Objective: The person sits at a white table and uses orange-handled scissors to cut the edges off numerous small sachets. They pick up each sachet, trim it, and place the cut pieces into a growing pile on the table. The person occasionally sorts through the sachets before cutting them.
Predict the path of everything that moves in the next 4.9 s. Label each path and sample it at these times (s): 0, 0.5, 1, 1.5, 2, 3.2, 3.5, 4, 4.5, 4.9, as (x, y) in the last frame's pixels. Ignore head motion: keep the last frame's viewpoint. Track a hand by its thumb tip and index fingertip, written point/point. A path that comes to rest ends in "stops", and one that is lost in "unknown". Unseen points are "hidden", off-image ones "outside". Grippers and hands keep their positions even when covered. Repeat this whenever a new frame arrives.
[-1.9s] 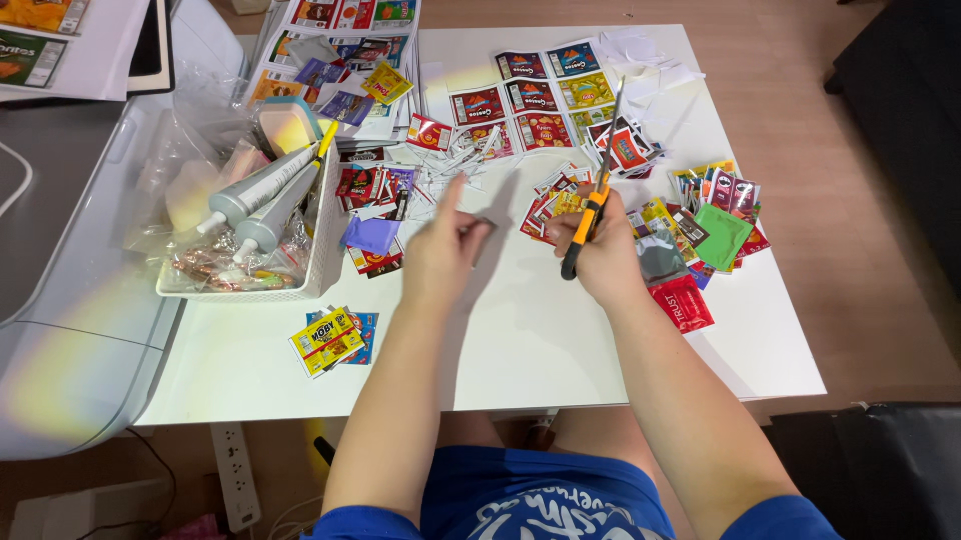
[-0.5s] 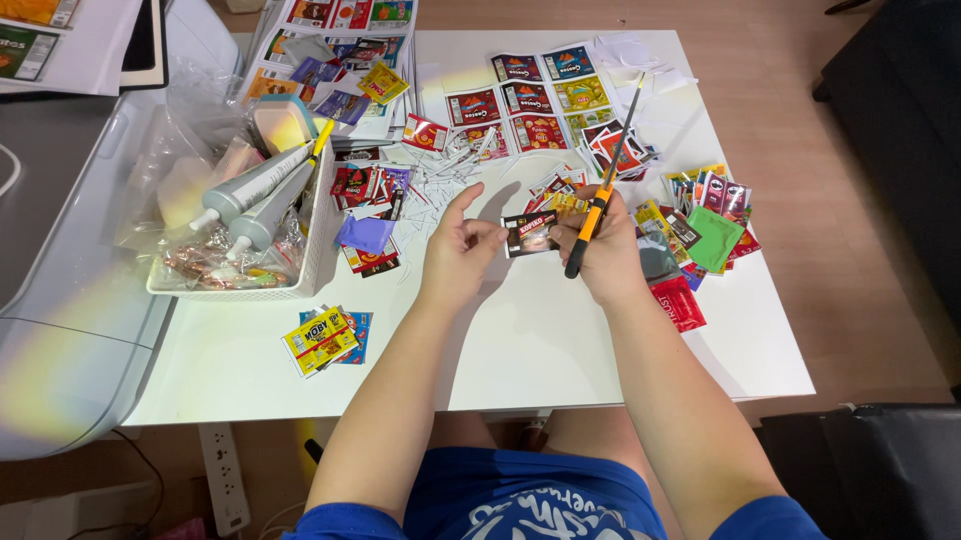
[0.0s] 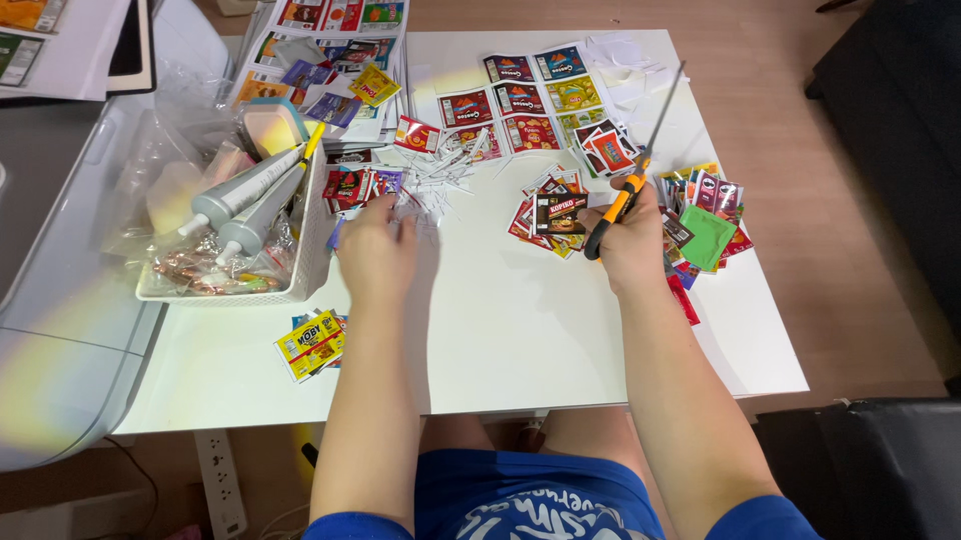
orange-handled scissors: (640, 172) (683, 173) (667, 209) (683, 199) (649, 173) (657, 183) (655, 185) (649, 188) stops
left hand: (407, 222)/(393, 202) (396, 241)/(373, 218) (400, 242)/(388, 220) (385, 231)/(379, 203) (395, 236)/(349, 212) (390, 196)/(379, 187) (372, 196)/(349, 193) (372, 196)/(340, 177) (358, 180)/(361, 182) (449, 185)/(454, 174)
right hand: (581, 216)/(609, 186) (614, 206)/(650, 186) (626, 245)/(633, 220) (637, 241)/(653, 209) (601, 213)/(610, 183) (607, 219)/(624, 190) (606, 219)/(622, 190) (600, 225)/(617, 193) (598, 227)/(614, 196) (594, 231)/(611, 198)

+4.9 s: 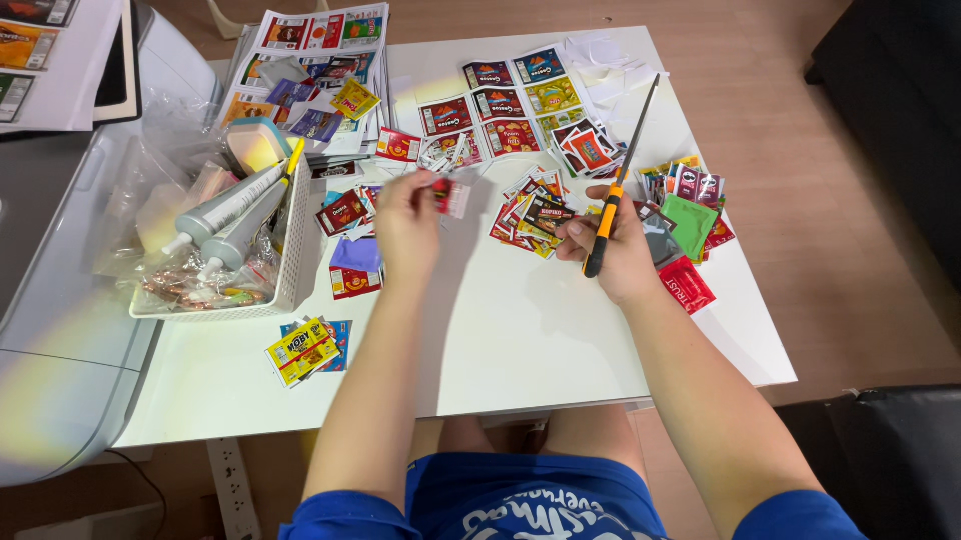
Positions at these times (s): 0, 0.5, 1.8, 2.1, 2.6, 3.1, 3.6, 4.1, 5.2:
orange-handled scissors: (617, 186) (598, 193) (638, 183) (636, 183) (633, 183) (626, 189) (638, 230) (637, 290) (645, 281)
red sachet with white edge: (446, 197) (521, 242) (547, 220) (547, 220) (547, 220) (547, 220) (547, 220) (547, 220) hidden
dark red Doritos sachet: (341, 212) (341, 212) (357, 205) (360, 204) (370, 198) (409, 200) (412, 199) (418, 202) (459, 200)
light blue Doritos sachet: hidden hidden hidden hidden hidden (405, 174) (408, 172) (411, 175) (464, 172)
dark red Doritos sachet: hidden hidden hidden hidden (341, 196) (371, 200) (375, 203) (379, 203) (428, 207)
left hand: (426, 192)/(431, 181) (519, 249)/(517, 209) (371, 227)/(352, 213) (364, 223)/(329, 181) (359, 219)/(351, 200) (396, 205)/(361, 176) (399, 203)/(388, 195) (401, 203)/(390, 196) (452, 207)/(439, 197)
right hand: (571, 229)/(586, 196) (552, 248)/(571, 208) (584, 221)/(614, 195) (577, 222)/(607, 197) (576, 221)/(605, 197) (570, 226)/(595, 197) (643, 303)/(656, 228) (653, 351)/(656, 292) (484, 207)/(489, 186)

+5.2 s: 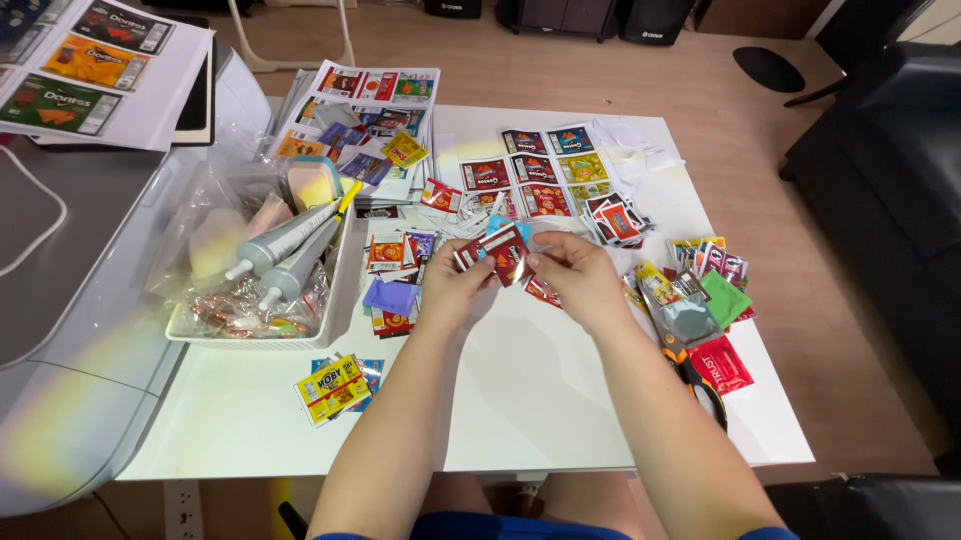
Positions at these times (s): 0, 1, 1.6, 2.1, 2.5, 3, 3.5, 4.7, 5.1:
dark red Doritos sachet: (506, 253) (551, 234) (559, 280) (559, 280) (559, 280) hidden hidden hidden hidden
light blue Doritos sachet: (508, 228) (502, 245) (511, 254) (535, 262) (581, 245) (573, 269) (573, 277) stops
dark red Doritos sachet: (468, 256) (466, 253) (478, 251) (497, 256) (489, 246) (509, 261) (514, 265) (537, 286) (536, 286)
left hand: (493, 258)/(480, 248) (493, 257)/(480, 245) (495, 262)/(481, 248) (493, 258)/(493, 252) (470, 255)/(475, 243) (487, 272)/(492, 247) (495, 276)/(500, 248) (518, 294)/(528, 262) (518, 294)/(527, 263)
right hand: (527, 262)/(531, 243) (572, 254)/(572, 238) (585, 249)/(587, 234) (556, 268)/(561, 236) (605, 260)/(605, 235) (594, 287)/(591, 260) (590, 275)/(592, 257) (553, 297)/(553, 262) (555, 297)/(555, 263)

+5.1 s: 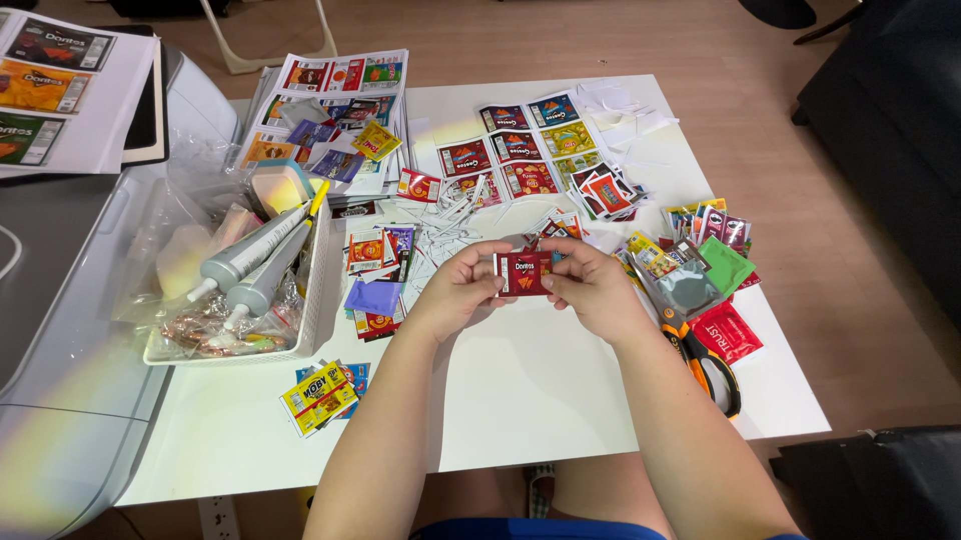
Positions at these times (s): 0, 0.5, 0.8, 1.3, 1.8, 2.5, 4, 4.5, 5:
light blue Doritos sachet: (556, 260) (571, 248) (567, 244) (561, 240) (546, 254) hidden hidden hidden hidden
dark red Doritos sachet: (522, 273) (563, 263) (561, 261) (557, 260) (557, 258) hidden hidden hidden hidden
orange-red snack sachet with white edges: (366, 251) (366, 251) (365, 249) (371, 245) (484, 245) (519, 268) (555, 254) (558, 254) hidden
navy blue snack sachet: hidden hidden hidden hidden (371, 255) (371, 255) (384, 250) (390, 231) (515, 281)
left hand: (504, 284)/(511, 250) (415, 253)/(414, 236) (379, 258)/(343, 242) (366, 265)/(352, 240) (467, 261)/(461, 237) (494, 262)/(493, 248) (386, 273)/(356, 242) (373, 251)/(344, 219) (502, 289)/(506, 269)
right hand: (544, 283)/(541, 247) (580, 258)/(602, 225) (569, 256)/(583, 232) (566, 256)/(576, 235) (555, 264)/(556, 240) (541, 274)/(539, 242) (561, 255)/(571, 234) (564, 251)/(573, 234) (535, 278)/(535, 240)

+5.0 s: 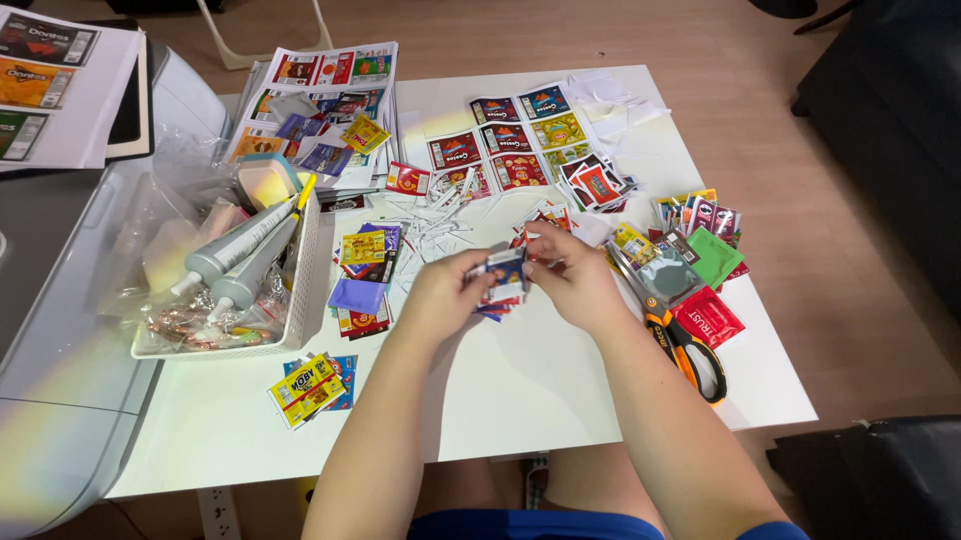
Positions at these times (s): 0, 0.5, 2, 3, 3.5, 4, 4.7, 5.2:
navy blue snack sachet: (505, 272) (526, 268) hidden hidden hidden hidden hidden hidden
bright red snack sachet: hidden (501, 274) (515, 260) (576, 260) hidden hidden hidden hidden
yellow sachet with white back: hidden hidden hidden (485, 243) (519, 269) (539, 253) (549, 249) hidden
dark purple chocolate sachet: hidden hidden hidden (491, 276) (500, 299) (441, 246) (486, 261) (517, 268)
left hand: (492, 280)/(497, 260) (505, 281)/(510, 251) (501, 268)/(485, 244) (473, 250)/(465, 236) (503, 273)/(498, 249) (429, 238)/(417, 217) (477, 253)/(462, 232) (505, 281)/(501, 245)
right hand: (525, 268)/(525, 230) (538, 256)/(544, 251) (534, 264)/(540, 255) (627, 220)/(621, 211) (531, 267)/(528, 250) (565, 254)/(558, 234) (558, 245)/(563, 227) (529, 271)/(533, 238)

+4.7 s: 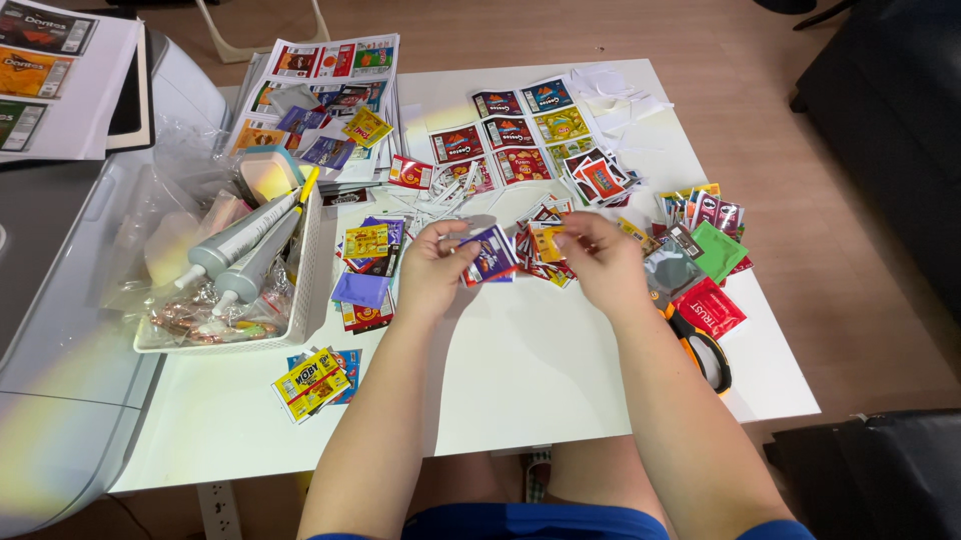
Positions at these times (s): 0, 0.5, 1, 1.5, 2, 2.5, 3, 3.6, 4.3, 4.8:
dark purple chocolate sachet: (488, 255) (519, 262) (546, 229) (560, 247) hidden hidden hidden hidden hidden hidden
orange Reese's sachet: hidden hidden (507, 257) (510, 255) (523, 269) (584, 217) (569, 249) (565, 252) (561, 256) (570, 242)
light purple Milka sachet: hidden hidden hidden hidden (506, 287) (491, 246) (483, 228) (522, 231) (499, 227) (503, 226)
left hand: (479, 247)/(464, 226) (507, 276)/(503, 240) (497, 261)/(490, 233) (499, 257)/(491, 229) (494, 257)/(503, 234) (460, 237)/(466, 219) (456, 234)/(452, 217) (498, 253)/(506, 232) (478, 251)/(484, 230) (483, 253)/(487, 232)
right hand: (561, 239)/(565, 221) (531, 266)/(535, 232) (563, 238)/(568, 215) (555, 241)/(567, 212) (543, 260)/(548, 251) (599, 222)/(610, 201) (583, 228)/(591, 211) (569, 250)/(578, 219) (556, 260)/(571, 233) (580, 226)/(588, 225)

